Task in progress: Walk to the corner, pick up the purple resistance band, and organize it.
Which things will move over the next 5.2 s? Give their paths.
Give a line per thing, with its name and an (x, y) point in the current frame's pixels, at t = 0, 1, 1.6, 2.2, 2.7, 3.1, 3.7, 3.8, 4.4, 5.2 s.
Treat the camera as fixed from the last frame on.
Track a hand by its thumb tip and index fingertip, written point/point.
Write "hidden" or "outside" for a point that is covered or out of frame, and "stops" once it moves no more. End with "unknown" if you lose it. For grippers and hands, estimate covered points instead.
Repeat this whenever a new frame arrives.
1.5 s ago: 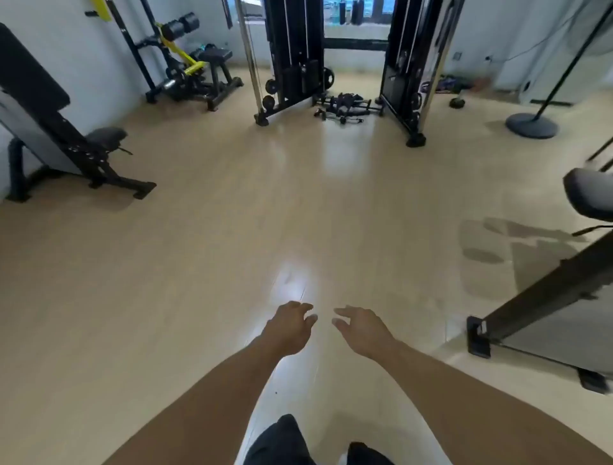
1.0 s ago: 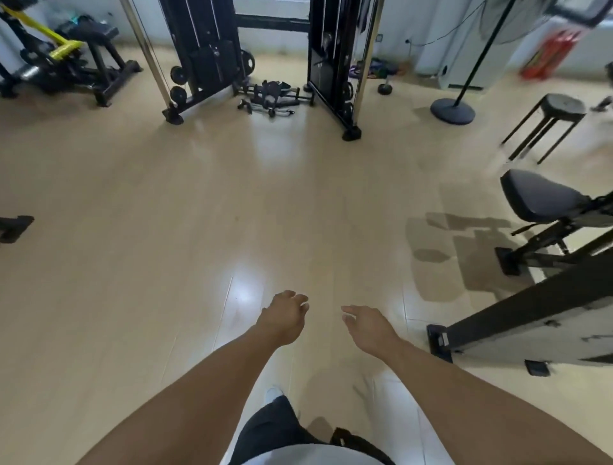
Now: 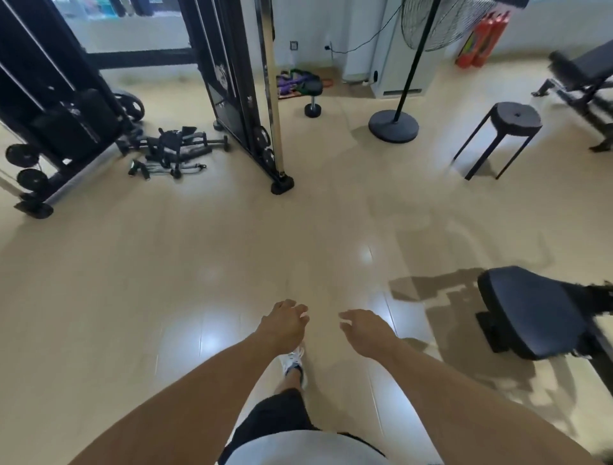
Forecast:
purple resistance band: (287, 85) (287, 85) (287, 85) (287, 85) (287, 85) (287, 85) (287, 85) (287, 85) (289, 86) (286, 57)
left hand: (304, 316)/(306, 308) (342, 76)/(340, 79) (329, 31)/(327, 35) (317, 8)/(313, 12) (299, 2)/(297, 8) outside/(289, 1) (281, 26)/(277, 31) (279, 39)/(277, 43) (269, 60)/(269, 60) (277, 37)/(274, 40)
right hand: (344, 321)/(341, 311) (360, 92)/(358, 97) (339, 45)/(339, 50) (328, 17)/(327, 23) outside/(313, 4) outside/(305, 2) (288, 31)/(286, 35) (286, 46)/(284, 49) (282, 91)/(278, 93) (279, 33)/(277, 37)

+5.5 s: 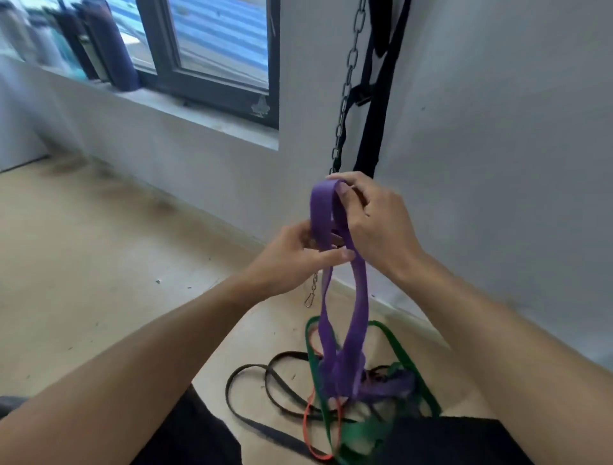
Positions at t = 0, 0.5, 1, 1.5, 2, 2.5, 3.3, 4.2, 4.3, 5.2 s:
purple resistance band: (340, 297) (326, 325) (322, 314) (327, 298) (338, 328) (322, 295) (309, 285) (311, 295) (310, 287) (311, 285)
left hand: (351, 251)/(347, 234) (312, 262)/(316, 269) (331, 253)/(325, 256) (273, 210)/(274, 206) (346, 288)/(325, 285) (317, 241)/(305, 241) (305, 228)/(294, 244) (331, 251)/(321, 237) (330, 245)/(316, 231) (331, 250)/(320, 239)
right hand: (344, 182)/(329, 181) (336, 266)/(330, 279) (311, 291)/(318, 263) (327, 299)/(331, 293) (328, 287)/(334, 261) (314, 294)/(317, 282) (349, 261)/(346, 254) (329, 279)/(334, 275) (333, 267)/(336, 267) (330, 287)/(340, 273)

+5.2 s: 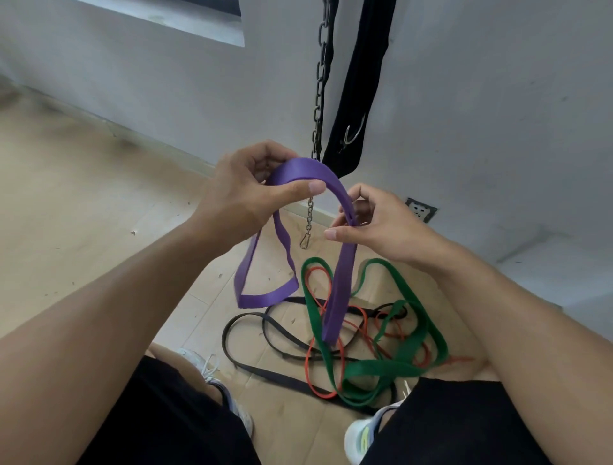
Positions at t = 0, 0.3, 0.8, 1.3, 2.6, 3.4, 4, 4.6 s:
purple resistance band: (302, 230) (303, 232) (314, 237) (299, 233) (303, 237) (295, 229) (328, 258) (296, 245)
left hand: (323, 185)/(306, 169) (322, 202)/(309, 188) (335, 205)/(320, 189) (330, 204)/(318, 189) (337, 201)/(322, 188) (251, 114)/(253, 122) (318, 279)/(325, 205) (315, 227)/(319, 186)
right hand: (325, 234)/(337, 214) (321, 220)/(336, 198) (308, 232)/(317, 211) (311, 227)/(317, 209) (301, 262)/(308, 236) (295, 253)/(299, 235) (319, 248)/(323, 175) (310, 264)/(307, 231)

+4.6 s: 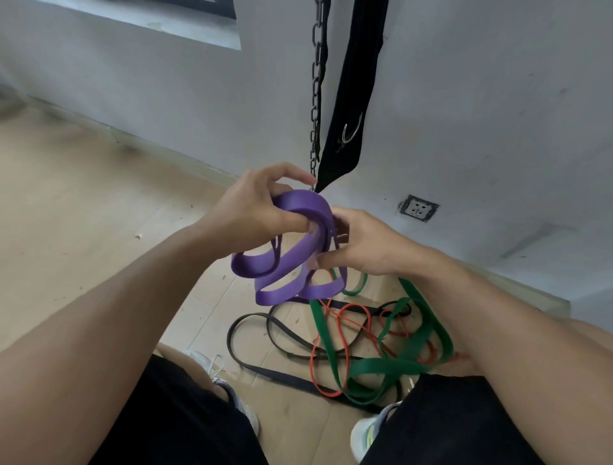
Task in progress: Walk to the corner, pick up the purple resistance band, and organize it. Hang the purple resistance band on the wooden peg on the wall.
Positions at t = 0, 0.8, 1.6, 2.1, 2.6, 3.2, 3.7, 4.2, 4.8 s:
purple resistance band: (295, 244) (328, 249) (440, 150) outside hidden hidden outside hidden outside
left hand: (313, 226)/(315, 186) (340, 230)/(321, 210) (461, 90)/(454, 58) unknown
right hand: (309, 263)/(306, 231) (327, 228)/(339, 191) (471, 91)/(498, 47) unknown

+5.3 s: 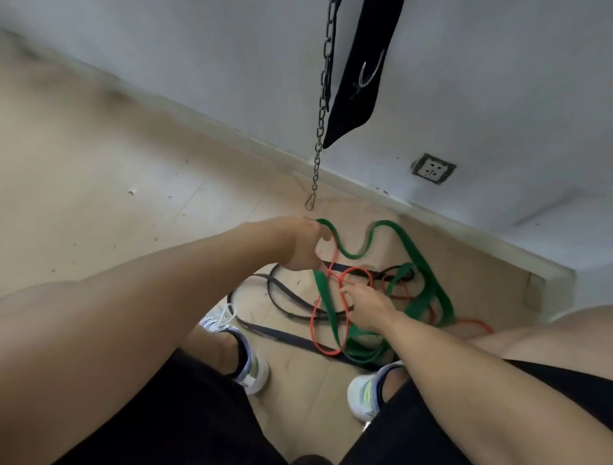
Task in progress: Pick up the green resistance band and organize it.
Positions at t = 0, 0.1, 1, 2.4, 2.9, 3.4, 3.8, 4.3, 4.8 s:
green resistance band: (397, 292) (397, 292) (390, 300) (390, 176) (401, 214) (397, 212) (386, 184) (369, 191) (369, 205)
left hand: (324, 262)/(327, 232) (324, 266)/(328, 236) (339, 260)/(344, 231) (375, 104)/(386, 115) (378, 198)/(364, 205) (381, 188)/(371, 166) (383, 138)/(393, 94) (356, 184)/(355, 111) (375, 159)/(370, 159)
right hand: (355, 313)/(340, 297) (358, 325)/(350, 306) (368, 346)/(367, 327) (360, 209)/(366, 193) (387, 172)/(396, 150) (376, 193)/(398, 150) (357, 217)/(369, 188) (367, 162)/(368, 102) (366, 215)/(361, 194)

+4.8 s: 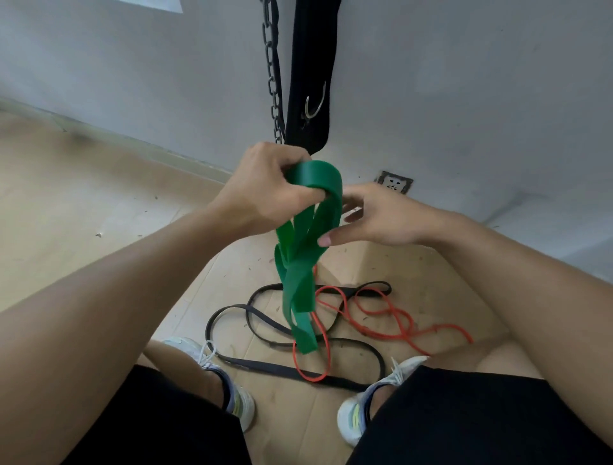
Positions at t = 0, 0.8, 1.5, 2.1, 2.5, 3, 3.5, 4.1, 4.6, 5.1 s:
green resistance band: (306, 240) (323, 192) (335, 209) (317, 186) (315, 214) (309, 195) (308, 191) (327, 237) (315, 216) (332, 201)
left hand: (319, 190)/(313, 190) (302, 153)/(283, 152) (354, 173)/(337, 158) (337, 137)/(303, 144) (358, 183)/(322, 163) (338, 130)/(309, 129) (259, 69)/(249, 93) (333, 237)/(328, 154) (318, 194)/(329, 139) (321, 186)/(313, 163)
right hand: (320, 242)/(315, 222) (388, 133)/(394, 123) (325, 202)/(336, 179) (318, 195)/(349, 179) (312, 200)/(331, 178) (279, 245)/(292, 227) (312, 214)/(316, 200) (317, 224)/(334, 180) (313, 229)/(322, 191) (329, 184)/(336, 164)

